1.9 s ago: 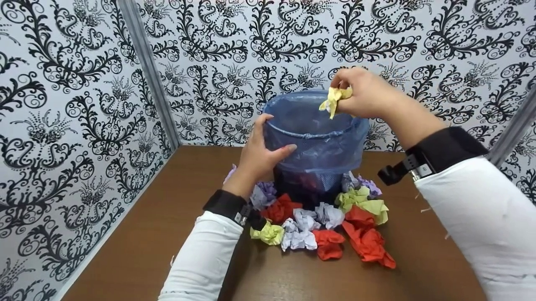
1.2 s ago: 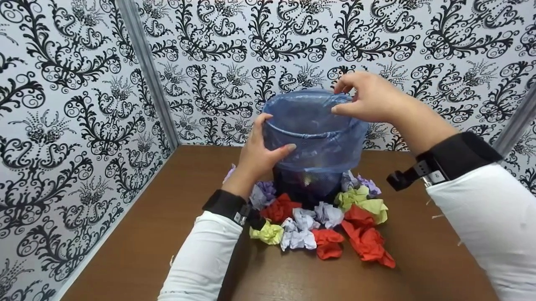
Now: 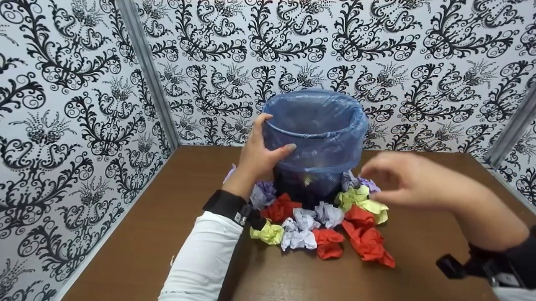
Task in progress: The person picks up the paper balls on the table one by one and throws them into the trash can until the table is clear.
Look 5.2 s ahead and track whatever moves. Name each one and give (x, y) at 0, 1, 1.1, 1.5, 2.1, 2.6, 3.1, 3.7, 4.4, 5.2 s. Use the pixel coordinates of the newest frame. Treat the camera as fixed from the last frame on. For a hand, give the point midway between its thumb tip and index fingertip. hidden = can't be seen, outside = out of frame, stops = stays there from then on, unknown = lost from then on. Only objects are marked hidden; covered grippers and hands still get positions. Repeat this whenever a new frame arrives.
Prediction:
red paper ball: (369, 245) (364, 243) (364, 243) (364, 244) (366, 246) (364, 247) (368, 253) (372, 257) (376, 252) (388, 209)
right hand: (367, 191) (364, 247) (364, 246) (365, 252) (373, 251) (373, 251) (375, 252) (374, 253) (378, 244) (388, 202)

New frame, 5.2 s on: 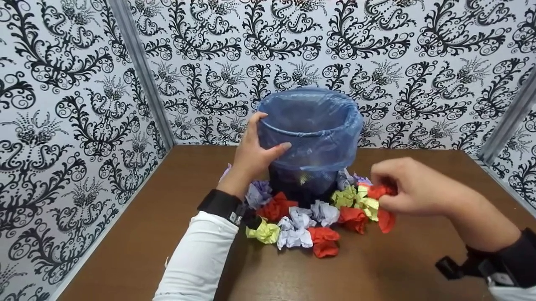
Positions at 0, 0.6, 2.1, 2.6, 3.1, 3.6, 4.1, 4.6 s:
red paper ball: (383, 207) (377, 142) (328, 93) (323, 97) hidden hidden hidden hidden
right hand: (383, 200) (378, 135) (336, 91) (331, 95) (334, 96) (359, 116) (374, 161) (368, 202)

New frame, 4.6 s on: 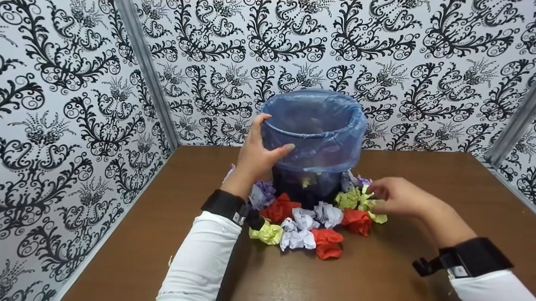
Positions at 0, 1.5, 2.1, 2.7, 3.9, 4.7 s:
pale yellow paper ball: (373, 207) (368, 204) (377, 212) (375, 209) (383, 199) (378, 189)
right hand: (372, 204) (376, 218) (383, 212) (380, 208) (386, 193) (384, 181)

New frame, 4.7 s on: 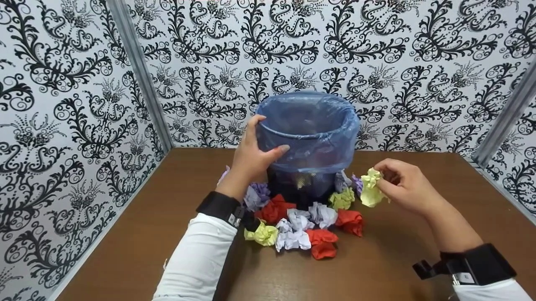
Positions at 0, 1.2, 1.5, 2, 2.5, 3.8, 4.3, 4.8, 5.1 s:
pale yellow paper ball: (371, 188) (364, 119) (345, 92) (331, 80) (325, 85) hidden hidden hidden hidden
right hand: (376, 181) (367, 109) (355, 83) (341, 72) (331, 77) (368, 142) (362, 185) (365, 193) (366, 194)

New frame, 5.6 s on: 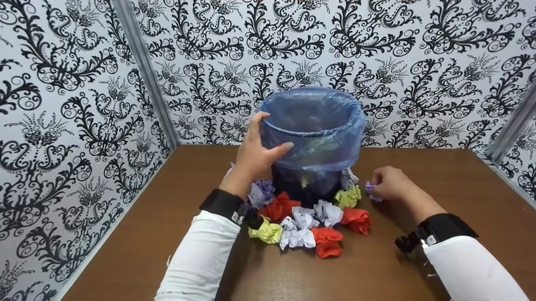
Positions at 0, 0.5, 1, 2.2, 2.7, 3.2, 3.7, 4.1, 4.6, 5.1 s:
purple paper ball: (373, 191) (377, 186) (385, 159) (350, 80) (329, 83) (321, 94) hidden hidden hidden hidden
right hand: (377, 194) (379, 186) (383, 159) (350, 82) (333, 86) (323, 96) (335, 95) (368, 101) (355, 155) (348, 181)

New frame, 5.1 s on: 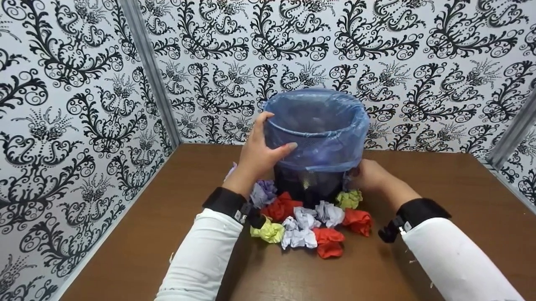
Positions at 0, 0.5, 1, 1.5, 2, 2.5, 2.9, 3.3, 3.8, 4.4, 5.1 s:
white paper ball: (348, 180) (348, 185) (351, 185) (358, 187) (373, 171) (386, 135) (389, 114) (390, 105) (374, 88) (341, 91) hidden
right hand: (350, 183) (351, 189) (350, 190) (362, 189) (376, 173) (387, 138) (390, 118) (389, 107) (372, 91) (341, 93) (352, 99)

